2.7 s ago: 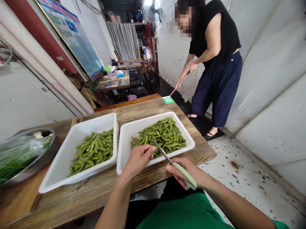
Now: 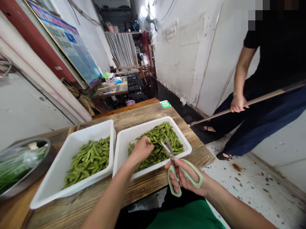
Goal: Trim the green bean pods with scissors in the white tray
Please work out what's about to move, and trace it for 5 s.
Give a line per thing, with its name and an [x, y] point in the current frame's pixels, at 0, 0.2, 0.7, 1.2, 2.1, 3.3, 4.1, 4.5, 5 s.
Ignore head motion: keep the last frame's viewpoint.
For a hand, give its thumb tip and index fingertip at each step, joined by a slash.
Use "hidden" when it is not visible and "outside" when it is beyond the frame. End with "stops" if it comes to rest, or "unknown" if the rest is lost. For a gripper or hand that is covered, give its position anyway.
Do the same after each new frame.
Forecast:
scissors with pale green handles: [177, 164] [177, 164] [173, 166] [172, 169] [168, 170] [174, 167] [168, 172] [169, 170] [169, 168]
green bean pod: hidden [154, 141] [149, 150] [149, 153] [146, 152] [149, 148] [149, 149] [152, 151] [150, 147]
left hand: [155, 146]/[154, 143] [156, 141]/[155, 141] [155, 149]/[157, 147] [155, 152]/[155, 157] [153, 150]/[148, 151] [150, 143]/[150, 141] [149, 152]/[149, 147] [153, 156]/[154, 150] [151, 151]/[151, 145]
right hand: [176, 157]/[168, 168] [175, 158]/[169, 167] [168, 164]/[164, 171] [165, 166]/[167, 176] [163, 165]/[160, 176] [169, 166]/[166, 173] [161, 172]/[165, 183] [163, 169]/[163, 178] [165, 165]/[162, 174]

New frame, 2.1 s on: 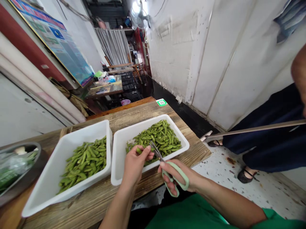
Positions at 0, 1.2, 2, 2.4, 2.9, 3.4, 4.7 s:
scissors with pale green handles: [167, 167] [174, 163] [168, 168] [169, 166] [168, 165] [168, 165] [171, 165]
green bean pod: [145, 151] [147, 146] [147, 147] [150, 150] [149, 145] [150, 148] [152, 150]
left hand: [151, 148]/[146, 150] [148, 141]/[148, 139] [148, 151]/[148, 145] [151, 154]/[152, 148] [150, 149]/[149, 143] [150, 149]/[147, 146] [155, 152]/[152, 150]
right hand: [162, 162]/[160, 173] [168, 163]/[165, 170] [161, 169]/[165, 179] [162, 166]/[163, 175] [164, 162]/[161, 171] [162, 165]/[158, 170] [165, 165]/[166, 174]

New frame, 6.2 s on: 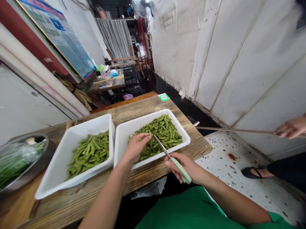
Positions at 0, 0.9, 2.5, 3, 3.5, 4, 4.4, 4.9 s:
scissors with pale green handles: [172, 159] [172, 160] [173, 156] [169, 160] [169, 160] [170, 159] [170, 160] [176, 153]
green bean pod: [147, 136] [145, 143] [149, 140] [145, 140] [146, 138] [147, 140] [150, 146] [141, 136]
left hand: [151, 136]/[152, 136] [150, 141]/[151, 141] [152, 138]/[152, 137] [143, 134]/[144, 136] [148, 141]/[146, 131] [149, 142]/[148, 139] [155, 145]/[155, 143] [144, 139]/[147, 133]
right hand: [166, 163]/[166, 163] [168, 167]/[169, 165] [167, 159]/[166, 162] [164, 163]/[163, 163] [163, 164]/[163, 164] [164, 163]/[163, 165] [164, 163]/[166, 167] [170, 155]/[169, 158]

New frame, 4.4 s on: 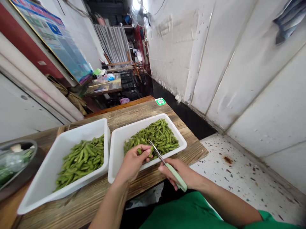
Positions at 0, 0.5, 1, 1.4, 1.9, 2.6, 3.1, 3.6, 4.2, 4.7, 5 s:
scissors with pale green handles: [167, 165] [173, 158] [172, 159] [170, 161] [171, 163] [168, 163] [167, 162] [169, 162] [170, 161] [172, 159] [167, 164]
green bean pod: [146, 151] [137, 141] [134, 140] hidden hidden hidden hidden hidden hidden hidden hidden
green bean pod: hidden hidden hidden [141, 142] [142, 141] [149, 149] [146, 147] [151, 147] hidden hidden hidden
left hand: [151, 151]/[152, 149] [141, 145]/[144, 139] [139, 142]/[140, 141] [147, 142]/[143, 143] [145, 140]/[142, 142] [155, 147]/[155, 150] [146, 144]/[145, 142] [151, 148]/[149, 148] [142, 138]/[140, 139] unknown
right hand: [160, 169]/[163, 173] [167, 160]/[166, 164] [167, 164]/[166, 165] [165, 166]/[165, 167] [166, 166]/[162, 167] [162, 166]/[165, 172] [163, 162]/[158, 166] [163, 162]/[162, 169] [164, 164]/[163, 167] [166, 163]/[165, 164] [162, 171]/[162, 169]

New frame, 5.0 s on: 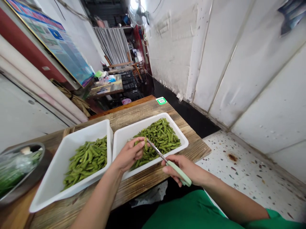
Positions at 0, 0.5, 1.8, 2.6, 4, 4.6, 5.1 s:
left hand: [146, 143]/[148, 142] [146, 145]/[148, 142] [148, 145]/[146, 142] [149, 147]/[146, 144] [140, 151]/[139, 153] [149, 152]/[149, 158] [150, 153]/[152, 156]
right hand: [163, 170]/[164, 168] [164, 168]/[164, 167] [164, 164]/[159, 171] [163, 160]/[160, 169] [164, 163]/[162, 166] [161, 168]/[160, 173] [160, 168]/[163, 173]

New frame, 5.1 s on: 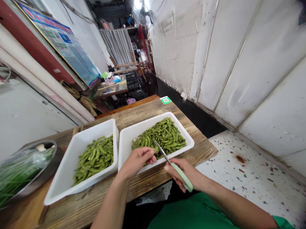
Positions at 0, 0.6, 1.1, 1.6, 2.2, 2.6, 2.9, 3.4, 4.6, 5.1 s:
scissors with pale green handles: [172, 165] [172, 165] [172, 165] [172, 166] [175, 162] [176, 161] [174, 164] [171, 165] [155, 145] [160, 148]
green bean pod: hidden hidden hidden hidden hidden [146, 138] [144, 143] [145, 146] [138, 144] [142, 148]
left hand: [156, 152]/[158, 155] [152, 147]/[150, 146] [154, 150]/[151, 152] [156, 150]/[152, 153] [145, 140]/[147, 141] [152, 141]/[149, 143] [148, 144]/[146, 148] [150, 147]/[149, 151] [142, 143]/[144, 145] [147, 147]/[148, 149]
right hand: [166, 168]/[169, 172] [167, 166]/[167, 175] [167, 170]/[166, 171] [167, 169]/[169, 175] [170, 164]/[169, 168] [171, 163]/[170, 167] [170, 165]/[167, 170] [166, 168]/[167, 174] [154, 157]/[157, 143] [160, 153]/[164, 146]

